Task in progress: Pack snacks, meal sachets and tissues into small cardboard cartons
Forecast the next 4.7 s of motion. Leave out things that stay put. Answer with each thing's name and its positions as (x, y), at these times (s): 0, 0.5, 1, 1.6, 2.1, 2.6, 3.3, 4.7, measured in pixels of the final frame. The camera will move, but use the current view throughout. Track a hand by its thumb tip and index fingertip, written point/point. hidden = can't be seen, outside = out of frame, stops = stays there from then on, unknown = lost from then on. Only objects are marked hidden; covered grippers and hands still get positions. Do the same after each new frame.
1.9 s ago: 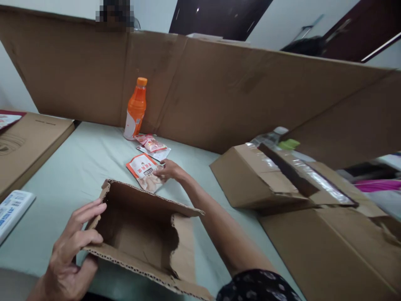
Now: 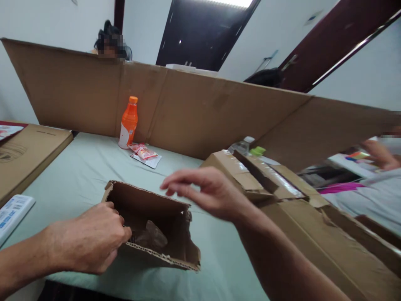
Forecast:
small brown carton with torn flaps: (152, 227) (153, 229) (154, 230) (147, 233) (153, 237) (152, 247) (148, 228) (147, 223)
pink snack packet with red edges: (143, 152) (141, 149) (219, 193) (136, 215) (145, 223) (145, 223) (145, 223) hidden
white meal sachet: (149, 161) (149, 161) (149, 161) (149, 161) (149, 161) (148, 154) (140, 208) (144, 208)
right hand: (164, 182)/(158, 188) (141, 153)/(143, 149) (230, 204)/(229, 203) (149, 216)/(140, 225) (173, 163)/(167, 167) (150, 157)/(151, 153) (170, 212)/(155, 207) (181, 227)/(171, 198)

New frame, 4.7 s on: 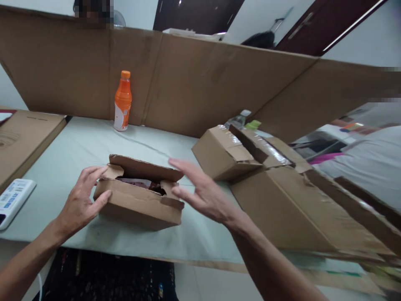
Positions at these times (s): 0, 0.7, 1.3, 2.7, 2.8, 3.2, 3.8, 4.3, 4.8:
small brown carton with torn flaps: (141, 196) (131, 192) (148, 197) (249, 197) stops
left hand: (105, 190)/(109, 171) (103, 186)/(113, 180) (129, 181)/(135, 171) (129, 226)/(128, 202) (127, 233)/(127, 209) (119, 233)/(119, 214) (87, 205)/(84, 191) (83, 198)/(81, 186) (83, 197)/(80, 185)
right hand: (170, 195)/(162, 171) (166, 198)/(155, 184) (180, 232)/(177, 205) (175, 227)/(176, 212) (177, 232)/(177, 217) (179, 243)/(179, 224) stops

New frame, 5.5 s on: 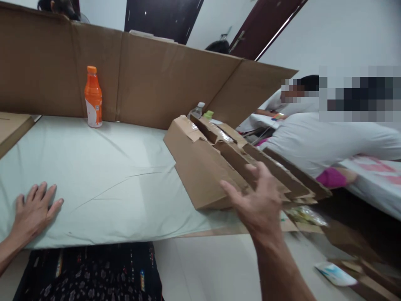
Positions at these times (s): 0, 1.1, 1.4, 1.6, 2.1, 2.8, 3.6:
small brown carton with torn flaps: (210, 176) (137, 218) (141, 213) (141, 211) (125, 194) (107, 183) (103, 179)
orange and white snack pouch: hidden (120, 211) (120, 211) (120, 211) (120, 211) (120, 211) (99, 130)
pink snack packet with red edges: hidden (115, 194) (115, 194) (116, 204) (127, 124) (104, 124) (104, 124)
white meal sachet: hidden (121, 181) (115, 184) (112, 195) (133, 87) (110, 110) hidden
left hand: (59, 198)/(57, 189) (92, 218)/(89, 168) (91, 225)/(91, 174) (88, 226)/(90, 175) (78, 208)/(71, 161) (60, 189)/(61, 155) (67, 195)/(60, 158)
right hand: (219, 181)/(246, 162) (138, 203)/(124, 194) (139, 196)/(123, 186) (128, 199)/(120, 196) (145, 120)/(150, 121) (120, 105)/(121, 107) (102, 116)/(107, 120)

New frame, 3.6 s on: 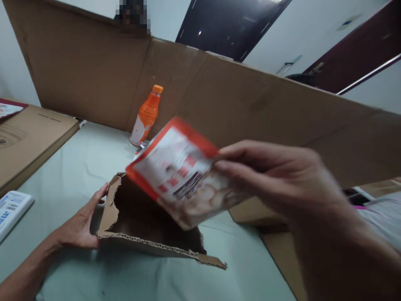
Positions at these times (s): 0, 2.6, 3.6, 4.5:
small brown carton with torn flaps: (150, 222) (55, 100) stops
orange and white snack pouch: (185, 174) (174, 152) stops
small taped brown carton: (254, 213) (268, 191) (210, 263) (160, 229)
white sachets with maroon squares: hidden hidden (173, 243) (233, 146)
left hand: (110, 240)/(108, 182) (101, 161)/(84, 128) (148, 287)/(150, 199) (116, 253)/(111, 182)
right hand: (209, 163)/(208, 166) (281, 179)/(270, 180) (215, 273)/(202, 255) (277, 153)/(268, 155)

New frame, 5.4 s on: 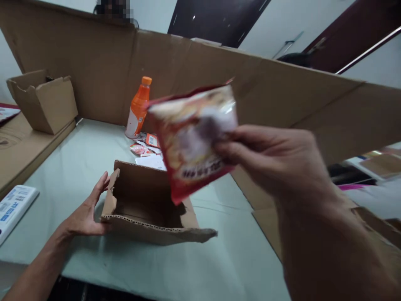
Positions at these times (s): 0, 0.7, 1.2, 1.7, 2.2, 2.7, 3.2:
small taped brown carton: (150, 207) (94, 140) (93, 129) (92, 114) stops
brown cardboard carton: (269, 234) (269, 234) (269, 234) outside (206, 256) (204, 265) (166, 257)
red and cream snack bag: (195, 140) (172, 144) stops
white sachets with maroon squares: hidden hidden hidden hidden (223, 256) (195, 246) (222, 166)
left hand: (113, 226)/(104, 174) (85, 163)/(47, 130) unknown
right hand: (207, 146)/(203, 148) (174, 175)/(170, 173) (262, 186)/(261, 181) (327, 226)/(342, 238) outside/(236, 286) (230, 255)/(228, 271) (234, 167)/(234, 176)

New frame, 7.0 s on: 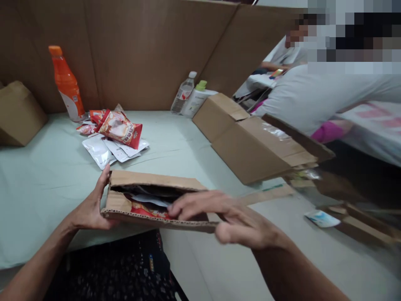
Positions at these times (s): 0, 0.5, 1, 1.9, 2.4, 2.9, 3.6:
small brown carton with shiny tape: (157, 201) (143, 207) (94, 183) (99, 186) (100, 183) outside outside
white sachets with maroon squares: (149, 199) (125, 199) (110, 92) (93, 115) stops
red and cream snack bag: (149, 212) (149, 212) (149, 212) (91, 197) (99, 119) (107, 122) (107, 122)
left hand: (120, 223)/(106, 164) (114, 240)/(97, 178) (77, 215)/(49, 177) (83, 221)/(56, 178) (85, 220)/(56, 179) (2, 193)/outside outside
right hand: (204, 229)/(176, 220) (147, 201)/(144, 208) (123, 96)/(118, 98) (103, 186)/(106, 195) (110, 119)/(108, 120) (117, 138)/(115, 137) (131, 158)/(128, 155)

